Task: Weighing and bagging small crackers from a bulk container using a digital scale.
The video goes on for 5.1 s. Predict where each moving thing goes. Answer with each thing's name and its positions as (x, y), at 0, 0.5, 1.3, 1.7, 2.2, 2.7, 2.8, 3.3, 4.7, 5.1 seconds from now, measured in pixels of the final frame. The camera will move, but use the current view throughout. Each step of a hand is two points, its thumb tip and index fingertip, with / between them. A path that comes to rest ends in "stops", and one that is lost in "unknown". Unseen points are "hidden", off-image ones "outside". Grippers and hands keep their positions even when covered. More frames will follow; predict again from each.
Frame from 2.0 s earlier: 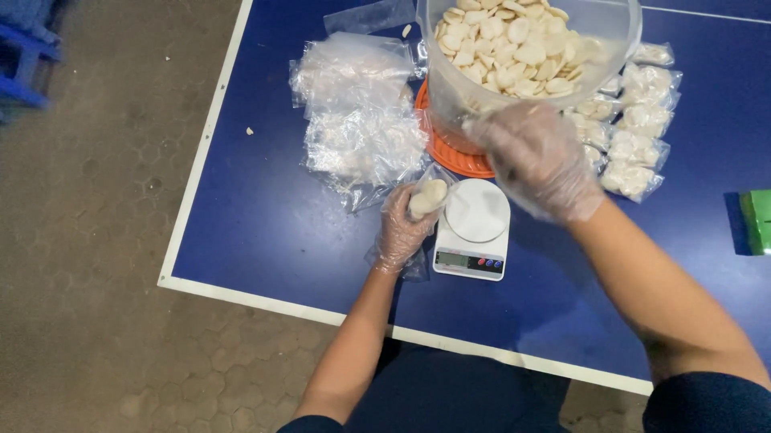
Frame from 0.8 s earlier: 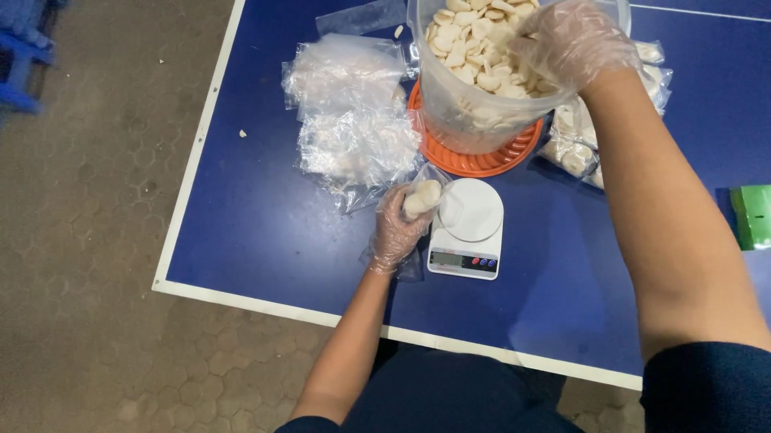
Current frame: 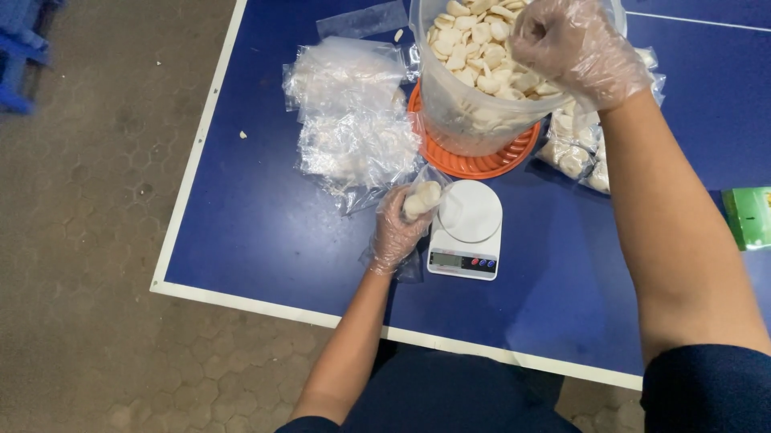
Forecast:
small clear plastic bag of crackers: (422, 200) (419, 199) (432, 207) (443, 206) (509, 237) (484, 255) (482, 256) (477, 260) (473, 209) (473, 209)
left hand: (436, 208)/(419, 189) (436, 208)/(418, 190) (436, 222)/(424, 198) (436, 226)/(434, 182) (443, 247)/(445, 191) (511, 281)/(504, 228) (511, 277)/(506, 230) (485, 238)/(490, 225) (392, 198)/(396, 213) (399, 214)/(391, 239)
right hand: (513, 42)/(532, 52) outside (461, 197)/(462, 175) (462, 210)/(469, 203) (506, 228)/(520, 225) (481, 253)/(500, 235) (472, 245)/(491, 236) (472, 251)/(480, 208) (540, 196)/(523, 218) (528, 208)/(534, 237)

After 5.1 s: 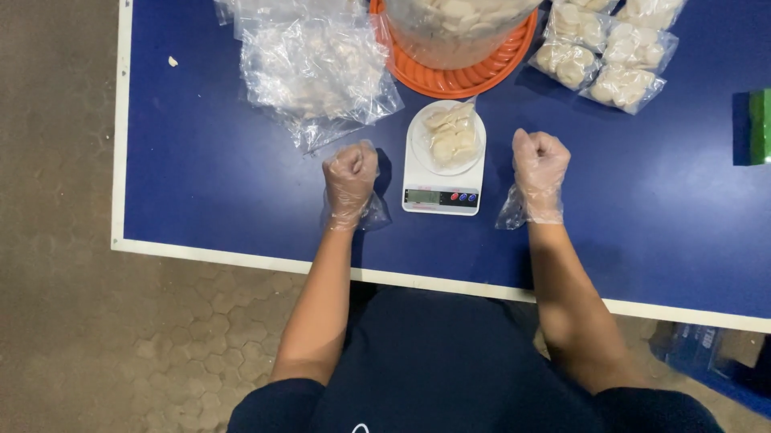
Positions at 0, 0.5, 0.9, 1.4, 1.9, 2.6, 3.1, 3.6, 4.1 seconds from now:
small clear plastic bag of crackers: (452, 135) (452, 135) (452, 135) (452, 135) (452, 135) (455, 128) (461, 161) (465, 190) (461, 197)
left hand: (366, 147)/(358, 177) (370, 150)/(358, 175) (372, 140)/(363, 173) (376, 134)/(382, 162) (379, 134)/(384, 157) (390, 146)/(386, 141) (485, 198)/(462, 124) (480, 218)/(477, 160) (483, 231)/(474, 174)
right hand: (516, 129)/(522, 163) (522, 126)/(525, 161) (522, 125)/(523, 159) (510, 129)/(511, 136) (464, 153)/(489, 102) (471, 153)/(477, 150) (499, 143)/(488, 142) (512, 160)/(497, 161) (492, 177)/(492, 171)

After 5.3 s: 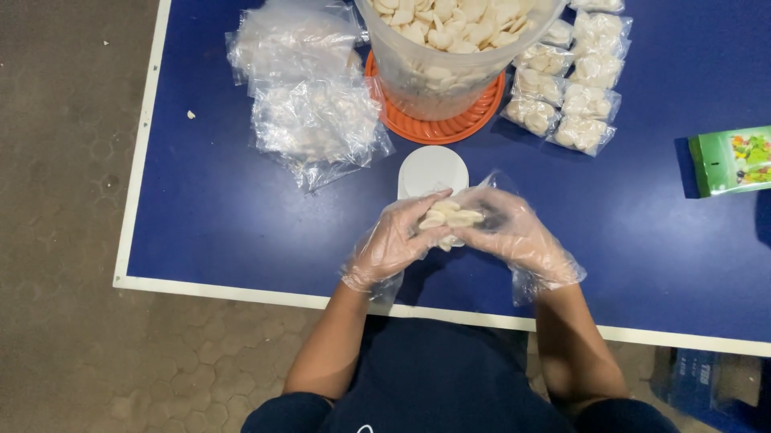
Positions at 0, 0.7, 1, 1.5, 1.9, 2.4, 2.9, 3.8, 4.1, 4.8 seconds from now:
small clear plastic bag of crackers: (449, 219) (448, 215) (445, 218) (445, 215) (429, 224) (421, 227) (416, 211) (438, 259) (427, 268) (455, 295)
small round white cracker: hidden hidden hidden (486, 201) (478, 211) (473, 187) hidden hidden hidden hidden
left hand: (453, 234)/(452, 191) (454, 227)/(453, 195) (458, 230)/(456, 194) (458, 228)/(450, 193) (447, 234)/(441, 196) (437, 235)/(426, 203) (425, 217)/(415, 193) (448, 259)/(457, 203) (441, 272)/(446, 227) (467, 306)/(452, 291)
right hand: (441, 242)/(443, 204) (458, 216)/(456, 198) (448, 226)/(453, 199) (464, 214)/(465, 192) (455, 230)/(453, 212) (461, 211)/(450, 203) (486, 2)/outside (444, 265)/(440, 244) (442, 272)/(439, 258) (462, 294)/(443, 289)

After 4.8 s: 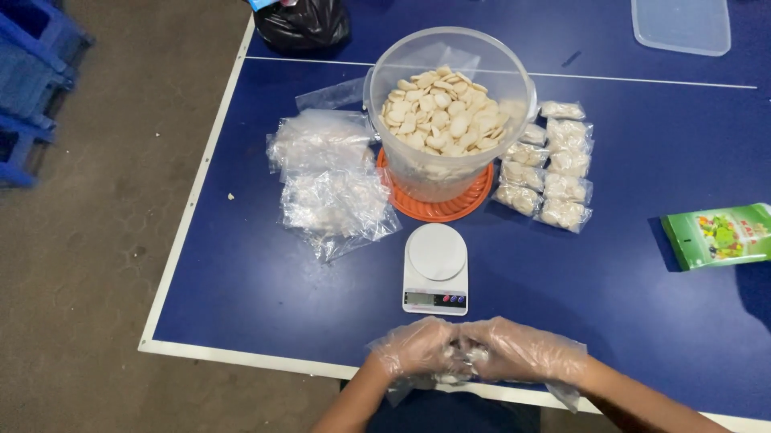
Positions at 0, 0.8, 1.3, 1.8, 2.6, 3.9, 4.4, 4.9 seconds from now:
small clear plastic bag of crackers: (458, 360) (432, 338) (401, 306) (428, 264) (438, 268) (442, 275) (441, 275) (438, 253)
left hand: (470, 372)/(456, 358) (445, 339)/(457, 308) (401, 290)/(409, 276) (434, 271)/(438, 237) (456, 294)/(450, 244) (445, 275)/(446, 259) (434, 269)/(435, 257) (433, 242)/(425, 236)
right hand: (464, 358)/(446, 354) (466, 311)/(469, 313) (472, 88)/(500, 12) (428, 269)/(428, 254) (454, 279)/(462, 226) (449, 271)/(443, 257) (443, 286)/(444, 267) (444, 239)/(452, 238)

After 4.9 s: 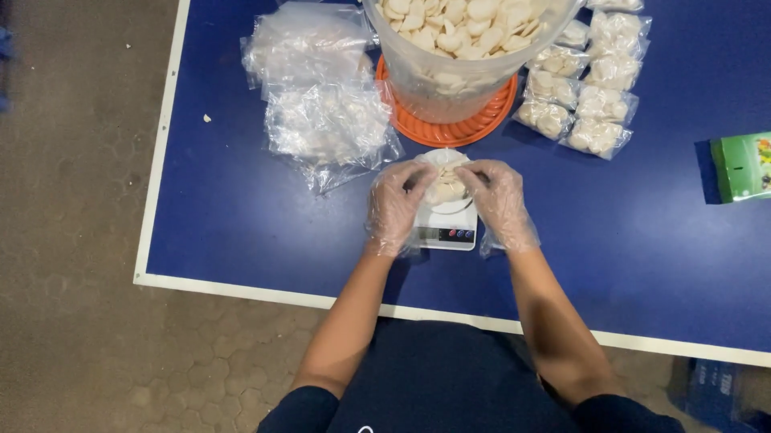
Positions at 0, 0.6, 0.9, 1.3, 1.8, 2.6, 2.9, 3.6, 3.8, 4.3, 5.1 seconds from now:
small clear plastic bag of crackers: (446, 185) (443, 181) (443, 181) (443, 181) (443, 181) (431, 190) (438, 170) (423, 115) (432, 117) (430, 138) (415, 139)
left hand: (440, 174)/(431, 166) (373, 179)/(384, 208) (365, 175)/(379, 202) (361, 156)/(378, 180) (374, 108)/(380, 102) (395, 106)/(389, 135) (402, 71)/(412, 79) (433, 137)/(433, 95) (441, 144)/(442, 93) (429, 157)/(446, 83) (429, 154)/(442, 80)
right hand: (453, 169)/(462, 167) (504, 169)/(513, 201) (506, 174)/(518, 200) (504, 168)/(516, 200) (473, 186)/(492, 154) (445, 213)/(448, 191) (453, 194)/(463, 185) (441, 144)/(479, 96) (433, 126)/(452, 102) (434, 163)/(433, 129) (421, 138)/(425, 112)

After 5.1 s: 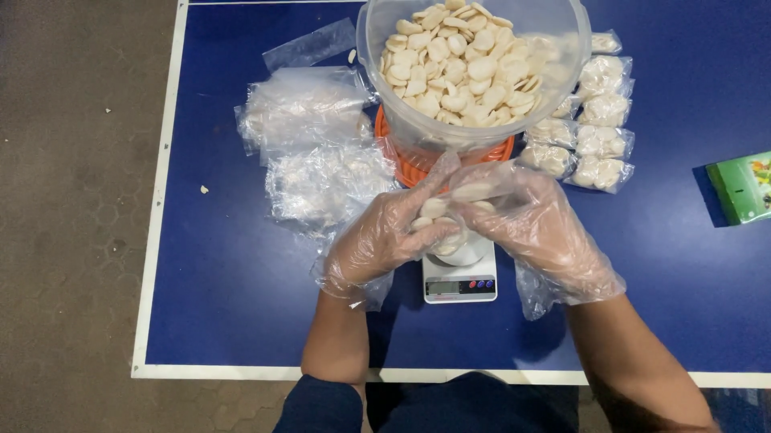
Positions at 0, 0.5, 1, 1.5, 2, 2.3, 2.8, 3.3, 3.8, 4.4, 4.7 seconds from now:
small clear plastic bag of crackers: (443, 218) (442, 200) (436, 225) (431, 228) (438, 174) (455, 186) (473, 204) (474, 197) (467, 223) (481, 223) (477, 201)
small round white cracker: hidden hidden (456, 185) (502, 154) hidden hidden hidden hidden hidden hidden hidden
left hand: (457, 229)/(462, 155) (450, 205)/(450, 167) (442, 210)/(425, 220) (440, 208)/(422, 232) (426, 170)/(438, 152) (443, 173)/(445, 159) (458, 194)/(465, 187) (453, 200)/(467, 197) (452, 196)/(472, 188) (485, 240)/(499, 202) (476, 208)/(481, 175)
right hand: (449, 216)/(449, 188) (469, 146)/(479, 110) (435, 204)/(426, 191) (492, 175)/(476, 176) (518, 153)/(539, 107) (478, 179)/(486, 161) (512, 165)/(505, 146) (511, 193)/(510, 157) (466, 230)/(464, 164) (496, 208)/(492, 173) (476, 227)/(484, 184)

